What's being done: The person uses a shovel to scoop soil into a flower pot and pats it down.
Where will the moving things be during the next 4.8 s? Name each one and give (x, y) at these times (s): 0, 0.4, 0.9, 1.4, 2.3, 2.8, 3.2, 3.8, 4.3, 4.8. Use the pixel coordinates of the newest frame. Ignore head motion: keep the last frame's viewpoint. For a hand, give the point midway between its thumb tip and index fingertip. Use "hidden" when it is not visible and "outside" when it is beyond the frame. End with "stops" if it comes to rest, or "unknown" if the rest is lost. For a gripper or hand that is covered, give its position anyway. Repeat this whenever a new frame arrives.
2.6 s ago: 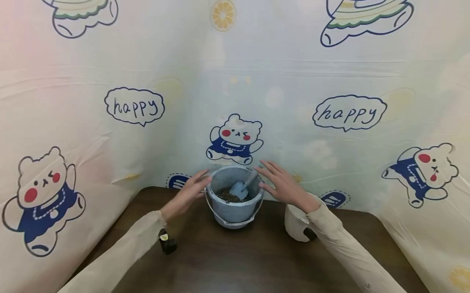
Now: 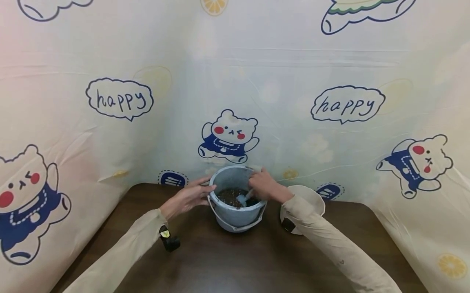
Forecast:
small light blue shovel: (248, 196) (247, 197) (248, 194) (249, 190) (261, 182) (280, 179) (299, 175) (321, 189) (325, 194) (309, 173)
right hand: (246, 194) (244, 195) (244, 194) (247, 189) (262, 182) (282, 179) (302, 177) (325, 189) (329, 186) (317, 171)

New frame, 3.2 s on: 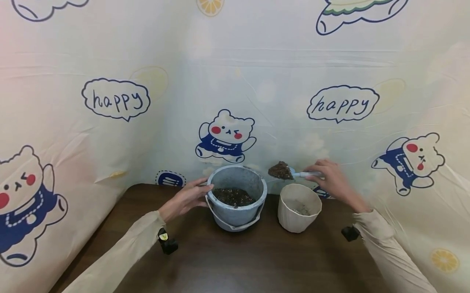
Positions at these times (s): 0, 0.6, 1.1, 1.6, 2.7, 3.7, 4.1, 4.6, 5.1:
small light blue shovel: (296, 174) (318, 188) (322, 192) (306, 171) (260, 173) (246, 183) (241, 192) (241, 195) (246, 187)
right hand: (298, 176) (321, 187) (325, 185) (314, 170) (262, 169) (245, 178) (239, 185) (237, 194) (245, 186)

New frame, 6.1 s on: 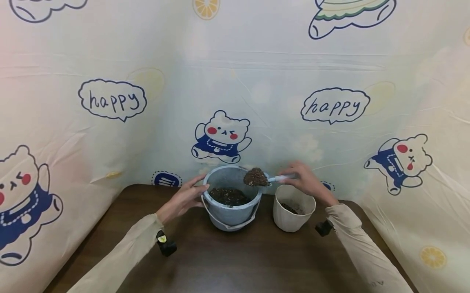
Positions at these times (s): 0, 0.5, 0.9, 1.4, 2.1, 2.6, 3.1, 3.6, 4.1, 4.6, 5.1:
small light blue shovel: (272, 179) (290, 181) (308, 184) (313, 187) (308, 187) (286, 183) (279, 176) (257, 173) (243, 187) (235, 191) (235, 194)
right hand: (273, 180) (293, 182) (310, 184) (317, 181) (314, 180) (291, 183) (285, 174) (258, 170) (234, 176) (234, 187) (231, 192)

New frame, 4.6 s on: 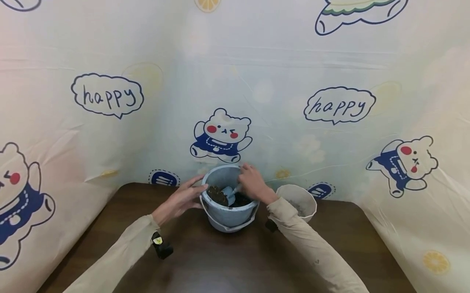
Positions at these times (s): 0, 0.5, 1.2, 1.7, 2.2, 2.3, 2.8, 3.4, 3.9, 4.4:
small light blue shovel: (234, 191) (234, 194) (237, 192) (243, 188) (250, 183) (253, 182) (266, 180) (289, 185) (316, 191) (318, 184)
right hand: (234, 187) (230, 193) (233, 190) (240, 185) (250, 182) (253, 181) (266, 180) (291, 185) (318, 189) (325, 181)

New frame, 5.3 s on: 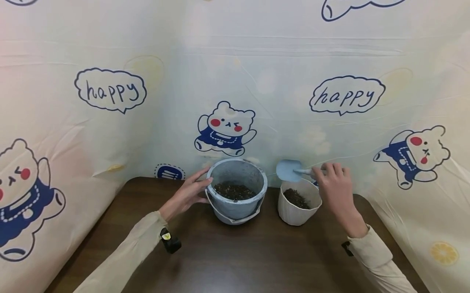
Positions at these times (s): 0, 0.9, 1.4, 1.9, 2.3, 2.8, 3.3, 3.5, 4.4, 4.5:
small light blue shovel: (303, 171) (261, 170) (253, 172) (251, 180) (244, 186) (242, 185) (242, 186) (242, 186) (244, 182) (245, 181)
right hand: (309, 171) (266, 166) (252, 172) (247, 175) (239, 184) (235, 185) (234, 188) (235, 188) (238, 182) (239, 181)

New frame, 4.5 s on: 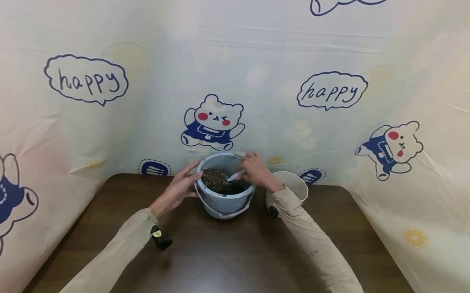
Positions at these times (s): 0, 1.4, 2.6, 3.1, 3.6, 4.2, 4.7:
small light blue shovel: (233, 177) (259, 169) (309, 170) (313, 173) (306, 175) (293, 162) (255, 163)
right hand: (227, 176) (258, 169) (308, 170) (317, 166) (311, 169) (296, 160) (260, 159)

